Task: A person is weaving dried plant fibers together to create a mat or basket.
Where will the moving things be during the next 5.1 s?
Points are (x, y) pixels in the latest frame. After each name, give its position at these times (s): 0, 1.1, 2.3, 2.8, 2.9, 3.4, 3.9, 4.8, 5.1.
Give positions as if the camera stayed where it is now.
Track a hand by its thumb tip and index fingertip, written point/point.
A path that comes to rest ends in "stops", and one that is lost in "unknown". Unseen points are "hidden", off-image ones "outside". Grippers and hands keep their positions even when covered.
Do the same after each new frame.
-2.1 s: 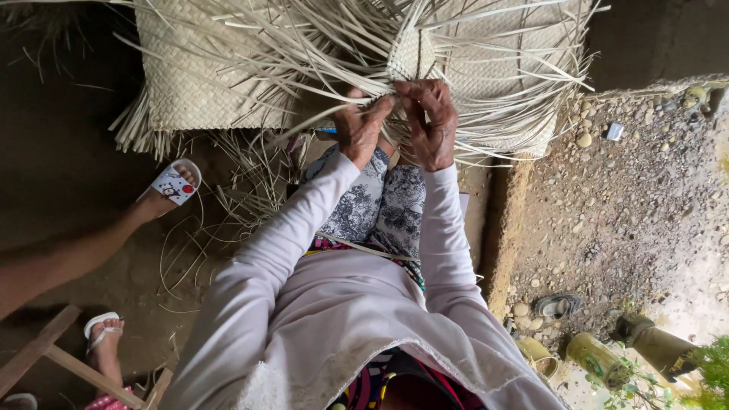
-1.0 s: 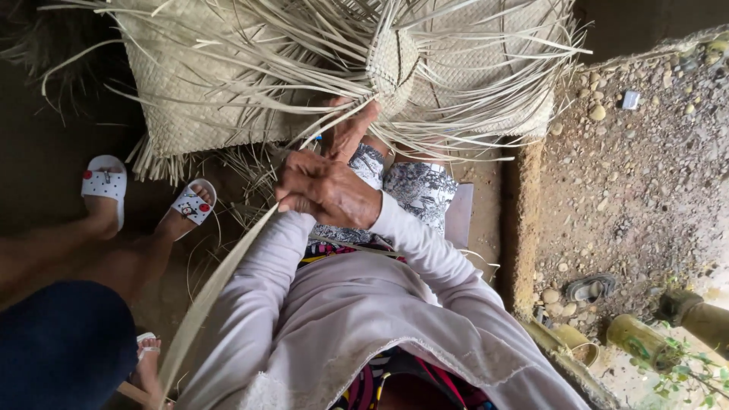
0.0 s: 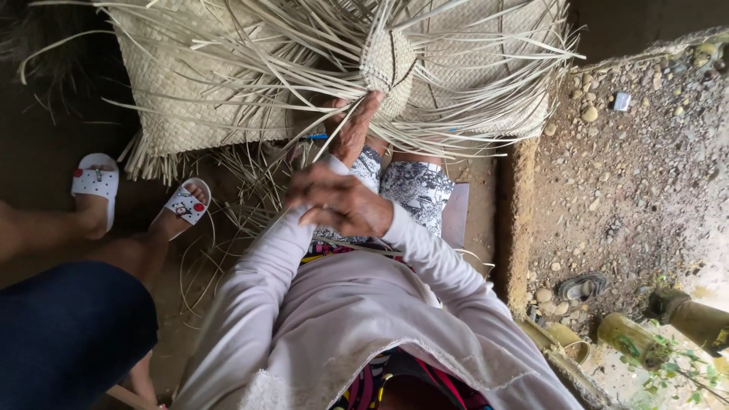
partly woven straw piece with loose strands: (388, 66) (389, 69) (392, 56) (393, 57) (394, 57) (391, 52) (390, 51) (397, 61) (397, 62)
left hand: (376, 100)/(361, 87) (353, 109)/(347, 109) (335, 97)/(367, 116) (362, 124)/(339, 109) (360, 128)/(348, 111) (324, 129)/(338, 108) (345, 115)/(351, 101) (350, 111)/(353, 112) (354, 105)/(358, 109)
right hand: (301, 208)/(303, 207) (381, 142)/(380, 127) (367, 96)/(346, 79) (360, 97)/(343, 71) (364, 98)/(346, 73) (366, 91)/(352, 73) (354, 85)/(351, 78) (375, 121)/(370, 126) (373, 110)/(368, 117)

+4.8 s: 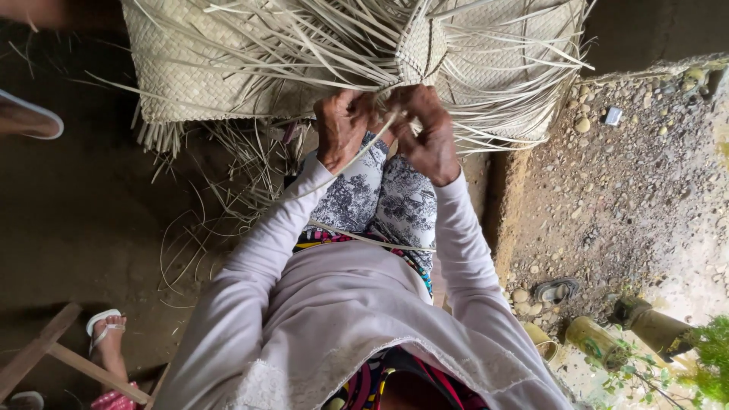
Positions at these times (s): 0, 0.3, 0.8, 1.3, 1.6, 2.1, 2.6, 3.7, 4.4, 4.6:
left hand: (364, 99)/(367, 99) (370, 93)/(373, 97) (375, 104)/(375, 110) (370, 103)/(377, 110) (363, 101)/(378, 95) (359, 102)/(361, 91) (371, 96)/(366, 85) (377, 109)/(370, 103) (385, 106)/(379, 110) (390, 108)/(384, 112)
right hand: (394, 111)/(389, 115) (393, 99)/(386, 106) (388, 115)/(387, 112) (372, 94)/(369, 110) (383, 81)/(391, 86) (379, 72)/(377, 75) (383, 90)/(367, 79) (379, 108)/(387, 104) (395, 108)/(399, 119) (392, 116)/(397, 118)

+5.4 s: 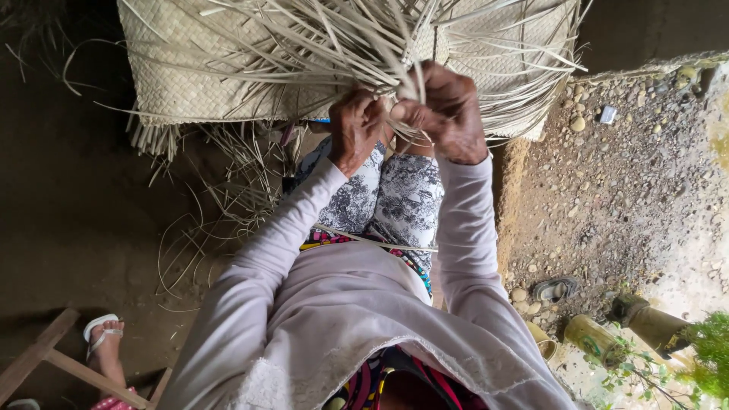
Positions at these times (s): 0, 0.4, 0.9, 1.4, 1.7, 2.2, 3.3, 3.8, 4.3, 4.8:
left hand: (369, 98)/(377, 98) (380, 106)/(372, 93) (381, 107)/(374, 97) (368, 103)/(367, 115) (373, 101)/(377, 104) (374, 107)/(377, 111) (375, 95)/(367, 102) (380, 98)/(374, 85) (369, 102)/(370, 106) (388, 92)/(380, 108)
right hand: (390, 105)/(404, 110) (383, 90)/(387, 94) (383, 120)/(388, 121) (402, 108)/(404, 115) (395, 110)/(404, 123) (391, 116)/(392, 122) (382, 78)/(396, 83) (386, 80)/(389, 80) (388, 101)/(393, 80) (422, 100)/(428, 108)

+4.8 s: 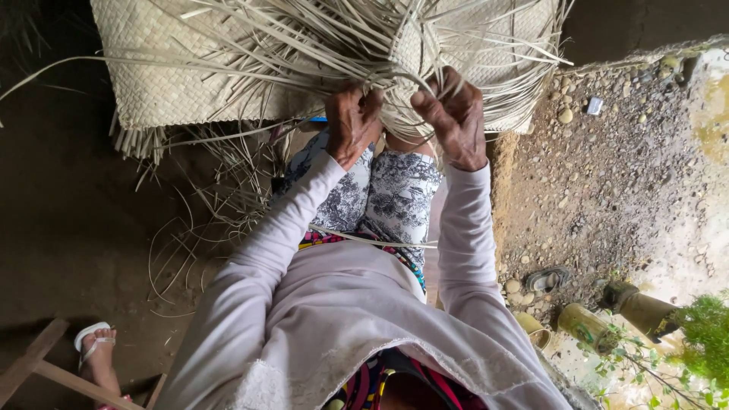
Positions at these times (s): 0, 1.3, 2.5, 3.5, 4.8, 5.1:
left hand: (375, 90)/(368, 106) (357, 119)/(372, 84) (390, 99)/(385, 111) (380, 101)/(372, 102) stops
right hand: (409, 97)/(416, 105) (389, 90)/(390, 89) (386, 114)/(393, 114) (410, 121)/(416, 122) (392, 123)/(393, 120) (401, 123)/(400, 128)

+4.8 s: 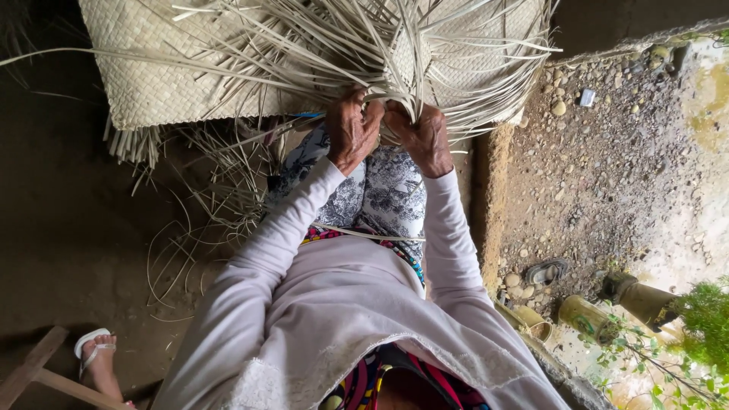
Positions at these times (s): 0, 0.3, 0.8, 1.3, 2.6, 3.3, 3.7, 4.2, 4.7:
left hand: (376, 99)/(371, 99) (375, 96)/(369, 98) (373, 153)/(381, 142) (373, 93)/(378, 100) (377, 103)/(367, 108) (382, 101)/(372, 106) (382, 113)/(367, 109) (382, 109)/(368, 115) (380, 106)/(368, 112)
right hand: (386, 117)/(387, 115) (395, 117)/(394, 122) (379, 101)/(382, 104) (363, 75)/(384, 91) (415, 111)/(425, 114) (405, 120)/(420, 128) (400, 123)/(414, 135) (412, 130)/(429, 131) (393, 120)/(392, 119)

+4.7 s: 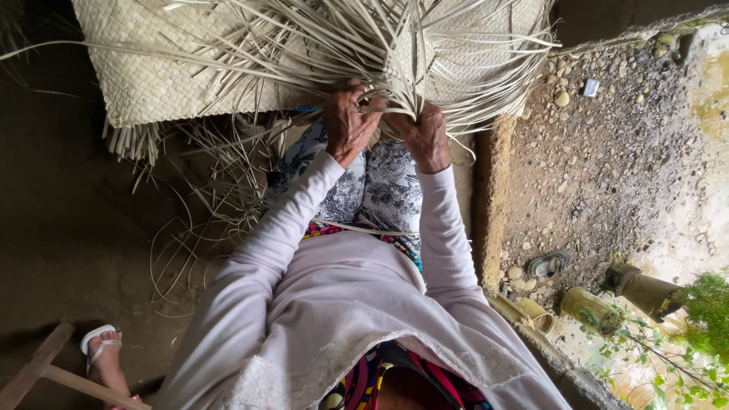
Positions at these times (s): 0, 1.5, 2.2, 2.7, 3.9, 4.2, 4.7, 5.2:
partly woven straw piece with loose strands: (407, 52) (410, 53) (410, 56) (412, 58) (411, 54) (417, 49) (407, 54) (411, 35)
left hand: (376, 97)/(364, 104) (384, 97)/(376, 94) (388, 107)/(379, 106) (383, 103)/(377, 105) (385, 91)/(374, 106) (404, 101)/(398, 67) outside unknown
right hand: (389, 112)/(389, 110) (385, 108)/(402, 114) (413, 101)/(427, 117) (384, 112)/(391, 121) (435, 91)/(467, 42) (385, 136)/(394, 105) (405, 118)/(404, 104) (397, 161)/(429, 109)

